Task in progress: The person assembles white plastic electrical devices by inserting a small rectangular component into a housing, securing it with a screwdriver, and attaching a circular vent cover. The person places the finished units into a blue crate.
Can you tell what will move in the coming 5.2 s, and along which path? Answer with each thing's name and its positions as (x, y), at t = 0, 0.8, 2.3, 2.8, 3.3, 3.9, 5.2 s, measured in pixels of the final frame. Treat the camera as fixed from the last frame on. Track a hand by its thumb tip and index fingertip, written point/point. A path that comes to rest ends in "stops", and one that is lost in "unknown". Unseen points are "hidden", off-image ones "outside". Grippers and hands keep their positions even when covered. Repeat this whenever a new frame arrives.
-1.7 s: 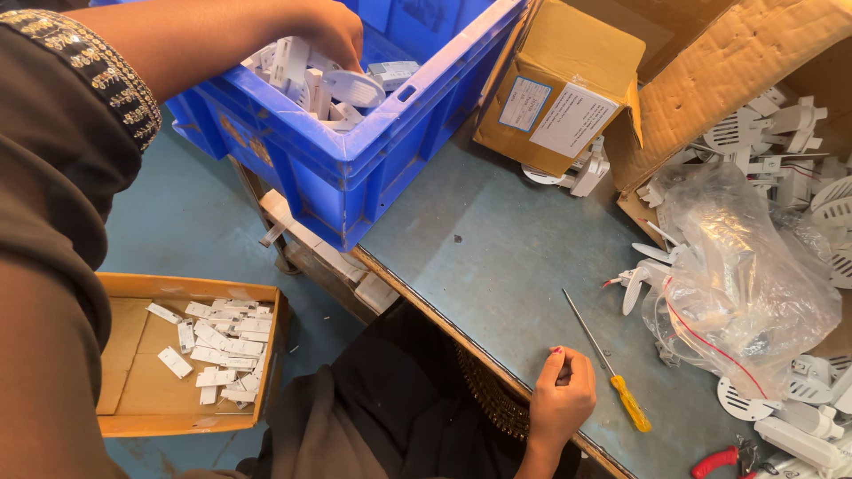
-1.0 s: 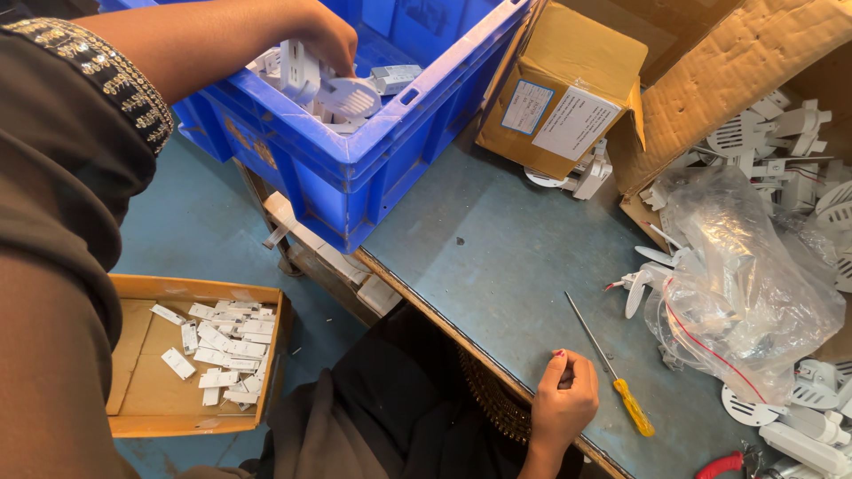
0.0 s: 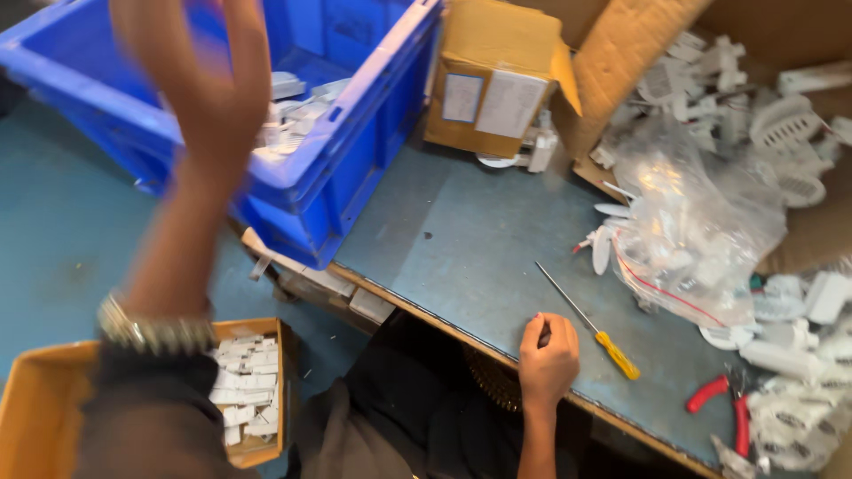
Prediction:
white housing with round vent cover and wires: (526, 153) (538, 179) (511, 294) outside outside outside (488, 268)
left hand: (238, 26)/(236, 8) (577, 202)/(579, 157) (484, 317)/(528, 281) outside outside outside (514, 309)/(514, 300)
right hand: (539, 317)/(539, 322) (531, 314)/(530, 321) (537, 337)/(534, 338) outside outside outside (530, 305)/(527, 322)

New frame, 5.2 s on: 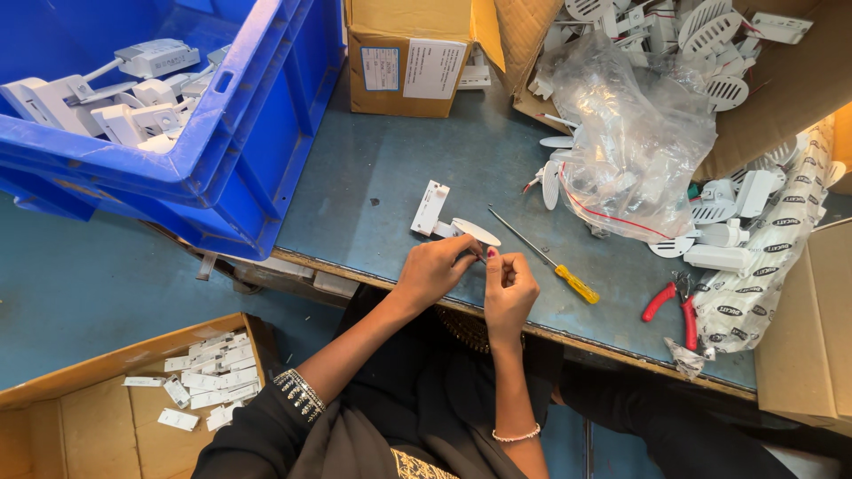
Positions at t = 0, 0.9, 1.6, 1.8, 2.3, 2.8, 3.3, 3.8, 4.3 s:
left hand: (478, 259)/(477, 251) (473, 258)/(475, 252) (478, 256)/(473, 251) (480, 258)/(473, 251) (481, 258)/(477, 248) (475, 254)/(477, 242) (461, 247)/(464, 239) (462, 250)/(461, 241) (467, 253)/(466, 244)
right hand: (493, 252)/(493, 269) (488, 265)/(482, 260) (481, 261)/(480, 260) (483, 261)/(483, 262) (490, 258)/(492, 263) (486, 255)/(484, 255) (477, 252)/(477, 257) (474, 259)/(471, 255) (483, 264)/(476, 257)

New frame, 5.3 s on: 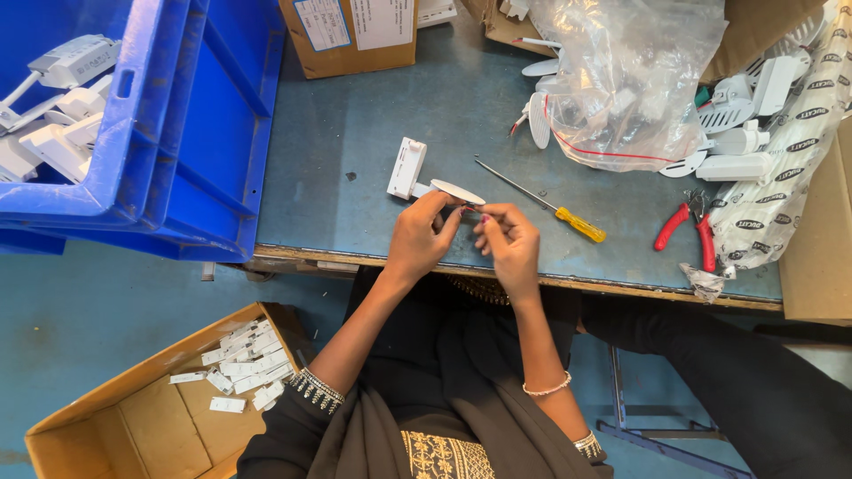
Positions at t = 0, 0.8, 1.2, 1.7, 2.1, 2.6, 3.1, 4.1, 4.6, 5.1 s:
white housing with round vent cover and wires: (425, 184) (432, 186) (433, 190) (425, 183) (425, 182) (428, 181) (429, 182) (442, 201) stops
small white rectangular driver module: hidden hidden (522, 10) (532, 241) (530, 232) (508, 246) (509, 247) (514, 252) stops
yellow-handled screwdriver: (558, 212) (558, 212) (558, 212) (558, 212) (558, 212) (558, 212) (571, 212) (592, 242) (581, 238) (563, 231)
left hand: (461, 213)/(462, 202) (470, 215)/(475, 200) (469, 218)/(474, 205) (467, 215)/(469, 204) (465, 212)/(466, 202) (467, 212)/(467, 202) (470, 213)/(473, 200) (479, 238)/(482, 226) stops
right hand: (488, 216)/(480, 210) (495, 9)/outside (524, 23)/(537, 3) (564, 242)/(562, 225) (516, 235)/(540, 199) (515, 269)/(503, 231) (592, 235)/(607, 223) (706, 216)/(665, 271) (679, 210)/(652, 265) (640, 195)/(625, 250)

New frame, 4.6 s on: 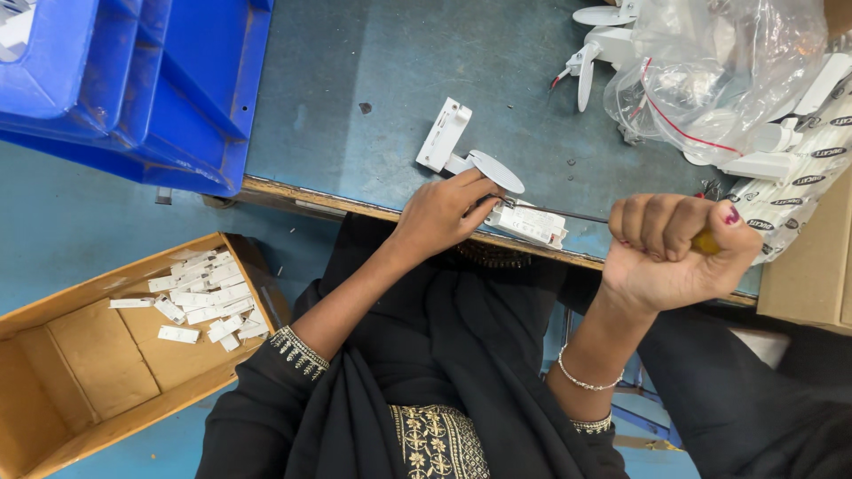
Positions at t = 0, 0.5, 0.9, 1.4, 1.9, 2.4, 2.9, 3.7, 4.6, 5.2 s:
white housing with round vent cover and wires: (459, 156) (461, 156) (464, 151) (466, 151) (467, 152) (466, 152) (472, 143) (474, 145) (468, 144) (467, 142)
yellow-handled screwdriver: (615, 222) (602, 214) (605, 206) (621, 237) (616, 226) (612, 213) (619, 212) (625, 222) (611, 218) (617, 223)
right hand: (733, 211)/(681, 260) (701, 189)/(660, 242) (702, 178)/(654, 226) (747, 219)/(676, 265) (747, 191)/(682, 252) (739, 163)/(680, 225) (741, 156)/(685, 217) (763, 181)/(697, 236) (735, 169)/(680, 230) (746, 180)/(681, 235)

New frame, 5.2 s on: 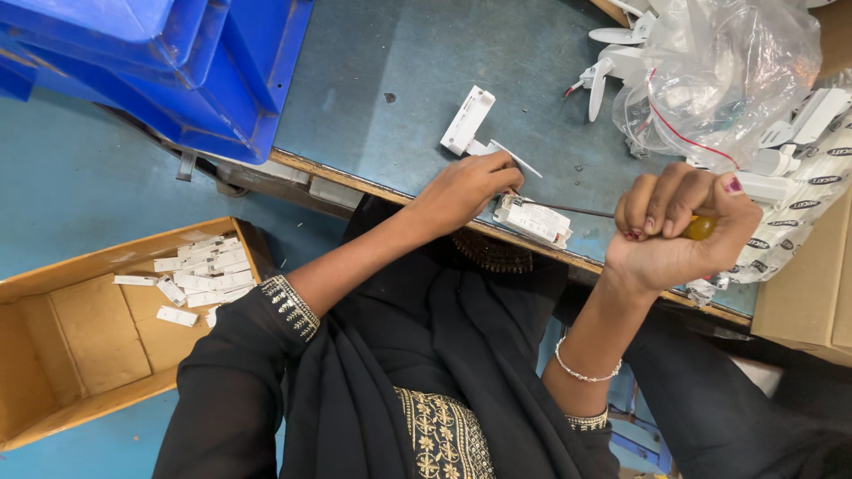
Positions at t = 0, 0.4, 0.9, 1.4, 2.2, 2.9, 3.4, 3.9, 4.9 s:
left hand: (507, 188)/(512, 185) (507, 192)/(508, 186) (505, 199)/(513, 189) (506, 198)/(514, 188) (506, 208)/(513, 200) (492, 208)/(507, 195) (503, 210)/(512, 197) (516, 206)/(520, 192) (509, 216)/(511, 205)
right hand: (740, 185)/(678, 236) (735, 184)/(676, 237) (729, 174)/(678, 231) (720, 168)/(670, 224) (723, 170)/(673, 225) (751, 208)/(694, 258) (739, 196)/(686, 249) (722, 168)/(678, 230) (723, 171)/(679, 231)

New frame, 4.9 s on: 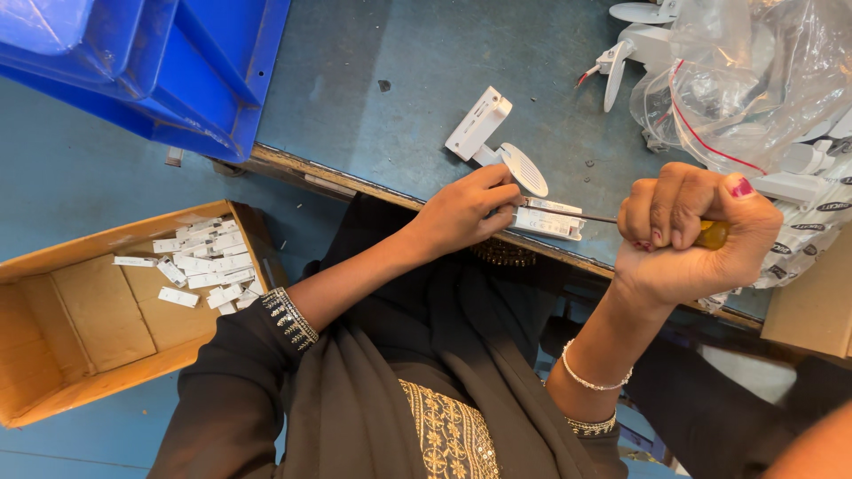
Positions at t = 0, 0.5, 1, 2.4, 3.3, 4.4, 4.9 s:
yellow-handled screwdriver: (623, 222) (618, 224) (617, 220) (622, 181) (636, 181) stops
left hand: (512, 213)/(514, 202) (509, 214)/(516, 206) (515, 209)/(515, 200) (509, 199)/(509, 190) (516, 199)/(511, 184) (519, 201)/(519, 190) (520, 198)/(521, 185)
right hand: (751, 185)/(695, 245) (746, 189)/(689, 248) (743, 182)/(685, 244) (637, 175)/(660, 175) (547, 215)/(569, 207) (557, 220)/(575, 205) (530, 213)/(543, 207)

